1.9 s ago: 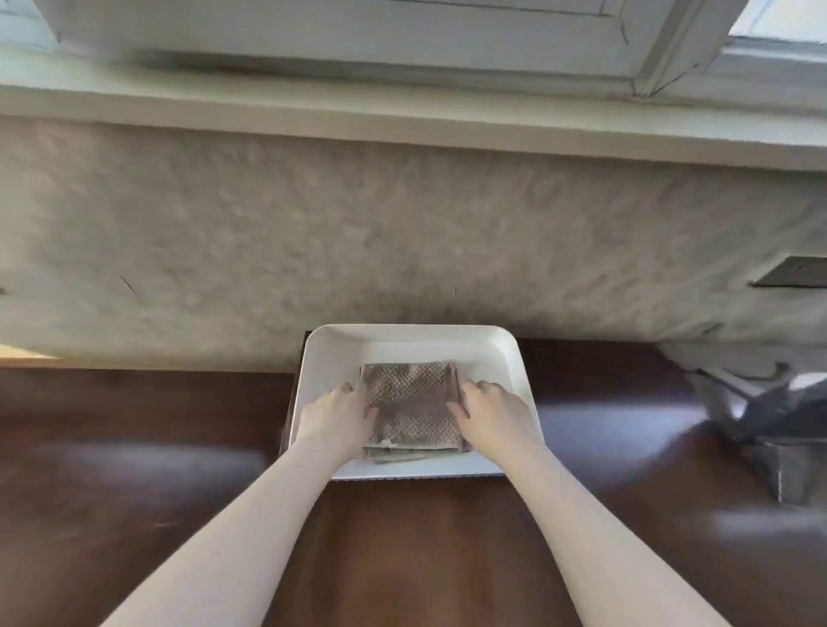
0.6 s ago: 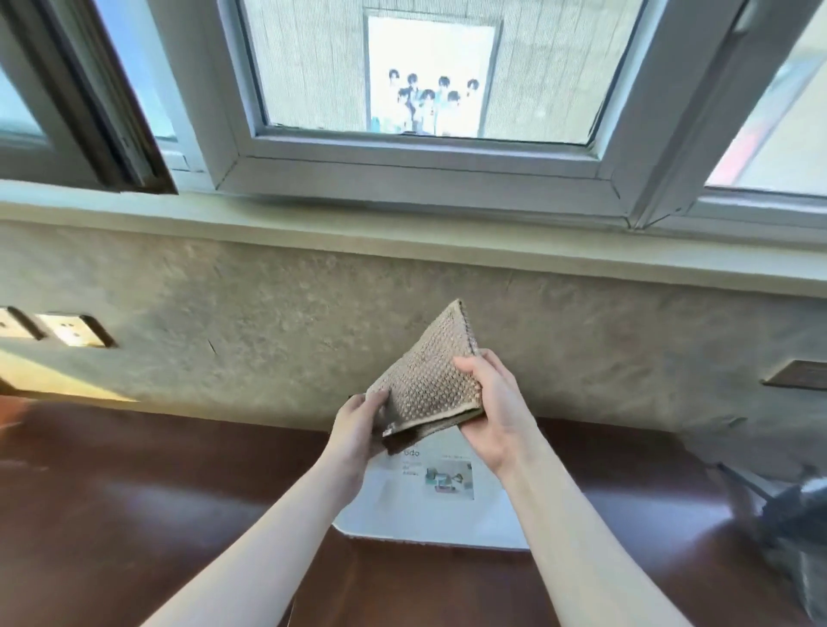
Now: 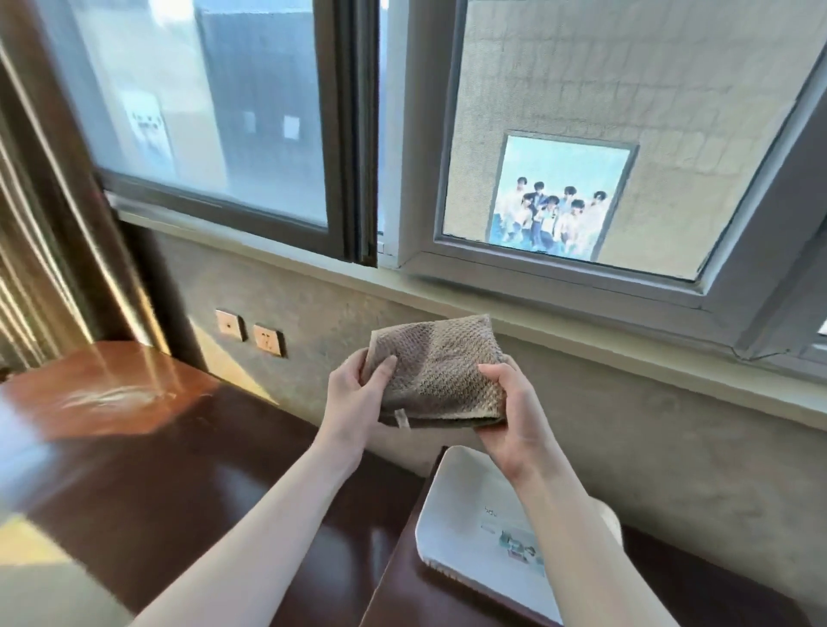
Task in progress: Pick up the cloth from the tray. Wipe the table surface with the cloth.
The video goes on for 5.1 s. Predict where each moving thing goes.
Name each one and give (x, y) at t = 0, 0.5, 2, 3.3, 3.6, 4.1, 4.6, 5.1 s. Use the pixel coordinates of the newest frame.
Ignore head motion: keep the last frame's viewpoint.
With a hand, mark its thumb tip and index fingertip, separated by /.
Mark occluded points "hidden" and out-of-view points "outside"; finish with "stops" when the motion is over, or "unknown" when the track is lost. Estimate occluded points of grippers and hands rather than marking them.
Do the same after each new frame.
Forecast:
folded gray-brown cloth: (437, 372) (148, 418) outside hidden (106, 441) (137, 396) (176, 391) (88, 401)
left hand: (394, 360)/(399, 361) (78, 415)/(68, 393) outside (19, 428)/(11, 431) (23, 431)/(19, 436) (26, 436)/(19, 434) (24, 434)/(19, 435) outside
right hand: (473, 372)/(483, 366) (205, 402)/(186, 371) outside unknown

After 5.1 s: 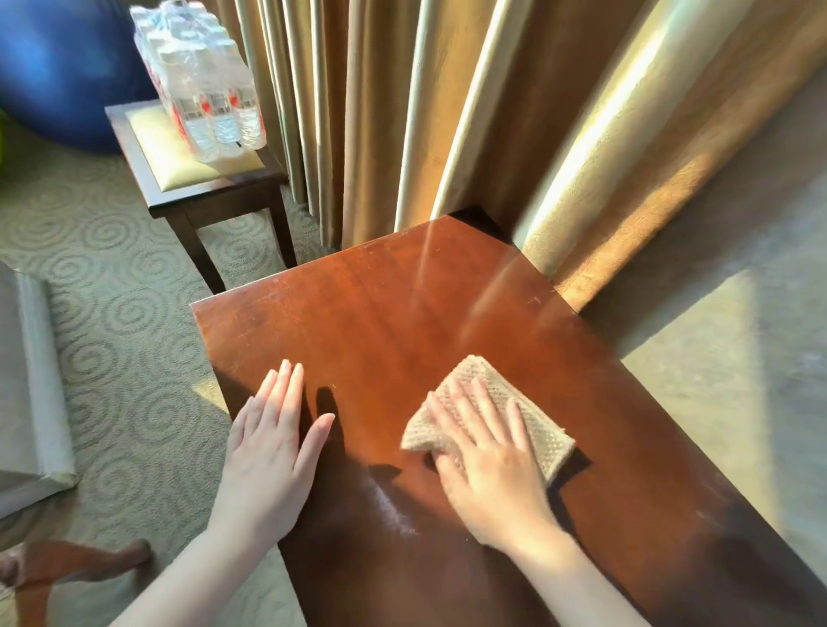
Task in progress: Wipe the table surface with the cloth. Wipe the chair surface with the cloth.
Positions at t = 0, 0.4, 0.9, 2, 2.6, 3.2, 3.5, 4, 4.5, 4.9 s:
folded gray-brown cloth: (488, 424) (412, 387) (576, 542) (573, 457) (344, 419) (477, 432) (333, 533) (383, 440) hidden hidden
left hand: (323, 417)/(296, 356) (312, 419)/(297, 365) (320, 420)/(302, 367) (315, 417)/(298, 368) (289, 394)/(272, 355) (301, 411)/(291, 368) (302, 416)/(294, 371) (248, 363)/(298, 400) unknown
right hand: (444, 451)/(435, 392) (364, 397)/(368, 343) (513, 500)/(539, 461) (526, 484)/(517, 428) (275, 452)/(280, 390) (419, 430)/(432, 381) (261, 607)/(270, 515) (463, 369)/(379, 364) unknown

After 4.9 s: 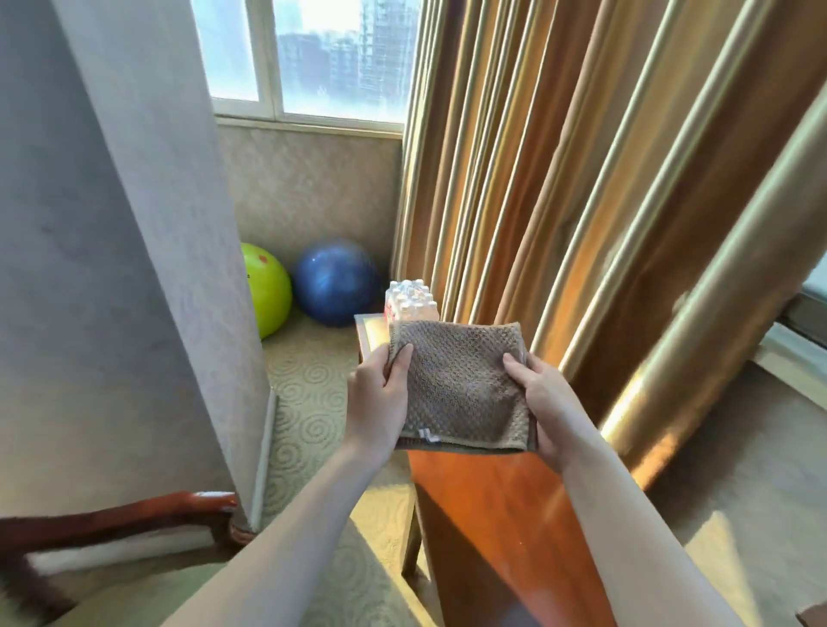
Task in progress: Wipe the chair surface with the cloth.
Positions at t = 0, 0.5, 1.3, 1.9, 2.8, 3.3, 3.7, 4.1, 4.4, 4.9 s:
folded gray-brown cloth: (459, 385) (120, 518) hidden outside outside outside outside outside outside outside
left hand: (410, 346)/(411, 375) outside unknown
right hand: (499, 356)/(485, 350) (211, 424)/(169, 429) unknown

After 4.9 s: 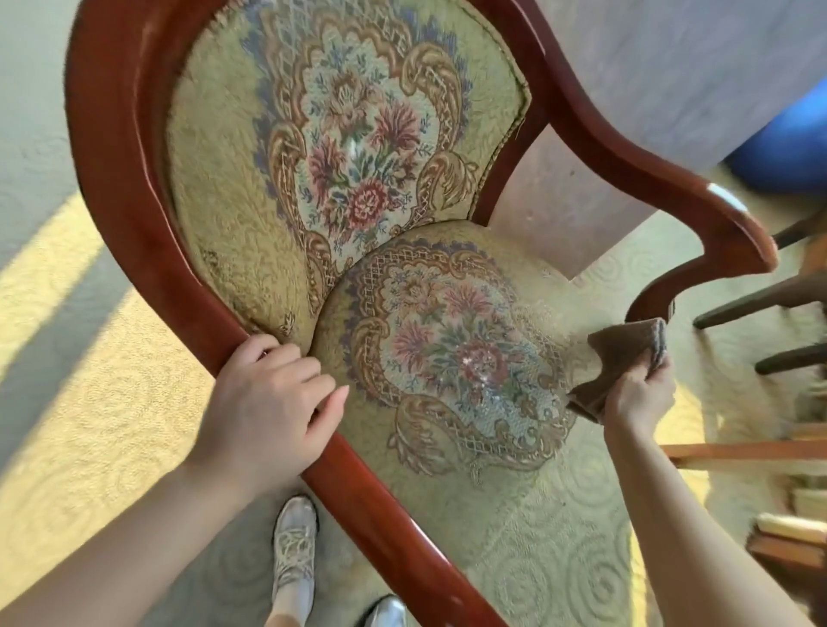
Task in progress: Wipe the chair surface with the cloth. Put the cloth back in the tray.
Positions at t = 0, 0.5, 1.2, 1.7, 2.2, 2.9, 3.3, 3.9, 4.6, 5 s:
folded gray-brown cloth: (620, 365) (451, 362) (489, 401) (539, 370) (423, 390) (439, 371) (425, 370) hidden hidden hidden
left hand: (341, 375)/(310, 405) (340, 371)/(306, 404) (339, 370)/(309, 404) (337, 373)/(308, 404) (335, 373)/(308, 404) (334, 370)/(310, 402) (355, 355)/(359, 355) unknown
right hand: (650, 353)/(638, 344) (420, 389)/(411, 359) (472, 442)/(462, 401) (522, 404)/(527, 359) (441, 445)/(403, 409) (426, 400)/(406, 372) (463, 349)/(438, 331) unknown

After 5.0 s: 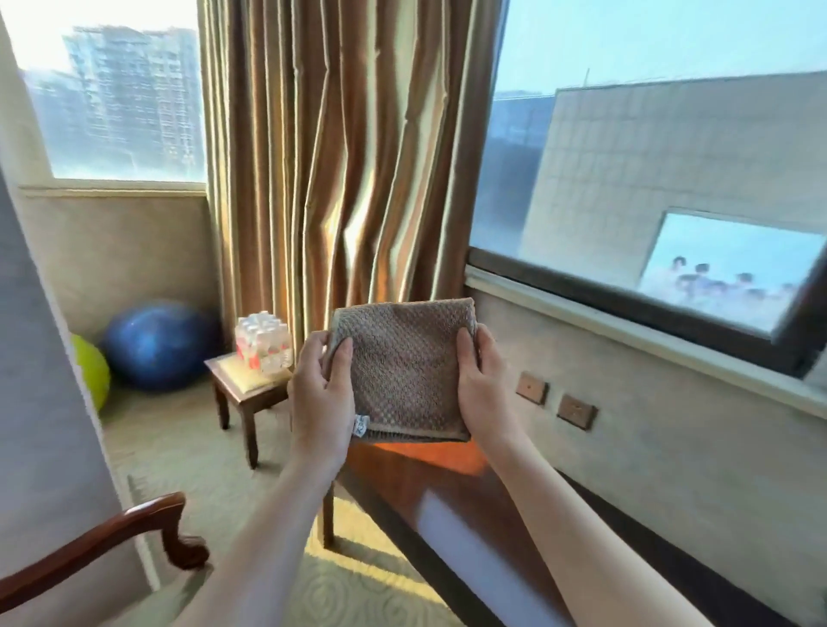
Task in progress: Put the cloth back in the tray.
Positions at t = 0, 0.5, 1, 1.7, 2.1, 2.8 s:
folded gray-brown cloth: (403, 370) outside hidden outside outside outside
left hand: (347, 335)/(352, 340) outside unknown
right hand: (461, 330)/(446, 341) outside unknown

